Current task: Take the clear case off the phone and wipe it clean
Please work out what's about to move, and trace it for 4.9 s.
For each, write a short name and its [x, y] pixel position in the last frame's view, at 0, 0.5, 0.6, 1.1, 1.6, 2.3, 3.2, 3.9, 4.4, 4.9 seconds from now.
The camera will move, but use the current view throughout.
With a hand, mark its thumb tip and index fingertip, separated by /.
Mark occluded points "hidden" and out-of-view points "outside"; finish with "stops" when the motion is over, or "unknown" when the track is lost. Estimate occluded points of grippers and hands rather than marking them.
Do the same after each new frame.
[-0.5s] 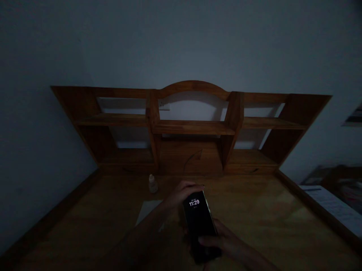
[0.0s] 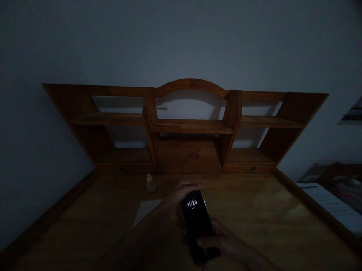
black smartphone: [200, 224] [198, 228] [197, 228] [197, 231] [198, 227] [200, 227] [198, 231] [200, 237] stops
clear phone case: [200, 224] [198, 228] [197, 228] [197, 231] [198, 227] [200, 227] [198, 231] [200, 236] stops
left hand: [202, 184]/[198, 188] [198, 188]/[199, 198] [199, 190]/[203, 199] [201, 192]/[206, 196] [197, 189]/[200, 196] [194, 193]/[196, 203] [192, 192]/[196, 193] [196, 198]/[201, 198] [195, 200]/[199, 202] [195, 199]/[199, 201]
right hand: [200, 248]/[189, 224] [202, 255]/[188, 225] [203, 256]/[187, 224] [202, 262]/[187, 232] [202, 256]/[188, 225] [203, 257]/[188, 227] [202, 261]/[189, 228] [202, 225]/[202, 197] [203, 228]/[202, 200] [203, 228]/[202, 200]

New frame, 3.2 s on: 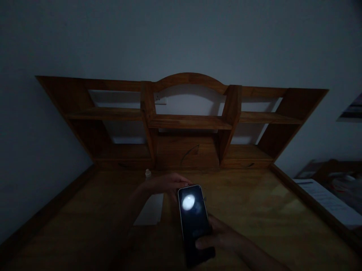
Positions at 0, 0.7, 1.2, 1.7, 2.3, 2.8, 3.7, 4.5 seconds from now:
black smartphone: [196, 224] [197, 229] [197, 231] [197, 230] [200, 233] [200, 231] [200, 232] [198, 229]
clear phone case: [196, 224] [197, 229] [197, 230] [197, 229] [198, 232] [198, 230] stops
left hand: [190, 186]/[194, 188] [195, 192]/[199, 193] [193, 194]/[197, 197] [193, 193]/[197, 195] [198, 195]/[203, 190] [198, 193]/[202, 184] [198, 194]/[199, 190] [191, 194]/[195, 193]
right hand: [199, 251]/[187, 221] [200, 217]/[200, 192] [201, 220]/[200, 194] [201, 220]/[200, 194] [196, 209]/[198, 196] [197, 187]/[197, 192] [198, 183]/[193, 187] [199, 201]/[197, 196]

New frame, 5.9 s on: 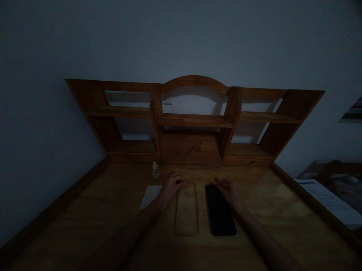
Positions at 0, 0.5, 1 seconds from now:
white folded tissue: [150, 197] [150, 197] [157, 206]
left hand: [187, 183]/[186, 184] [184, 182]/[185, 183] [170, 185]/[172, 184]

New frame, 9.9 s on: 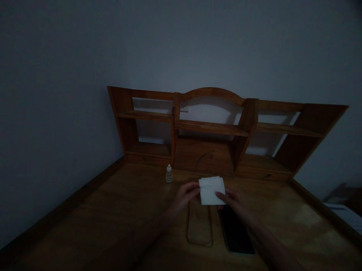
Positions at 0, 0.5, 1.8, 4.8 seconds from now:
clear phone case: [200, 222] [200, 219] [201, 203] hidden
white folded tissue: [212, 190] [217, 198] [225, 184] [211, 198]
left hand: [202, 190]/[203, 189] [194, 189]/[195, 186] [198, 198]/[201, 187] unknown
right hand: [216, 193]/[214, 195] [219, 188]/[215, 198] [222, 192]/[217, 184] [211, 212]/[200, 191]

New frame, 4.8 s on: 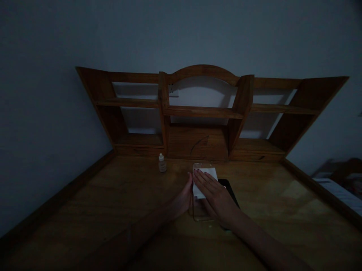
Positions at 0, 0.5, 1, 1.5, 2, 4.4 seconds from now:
white folded tissue: [205, 182] [201, 188] [199, 195] [200, 198] [202, 191] [202, 187]
right hand: [205, 196]/[193, 177] [203, 203]/[189, 185] [203, 211]/[185, 202] [204, 214]/[190, 216] [206, 207]/[191, 193] [202, 200]/[190, 185]

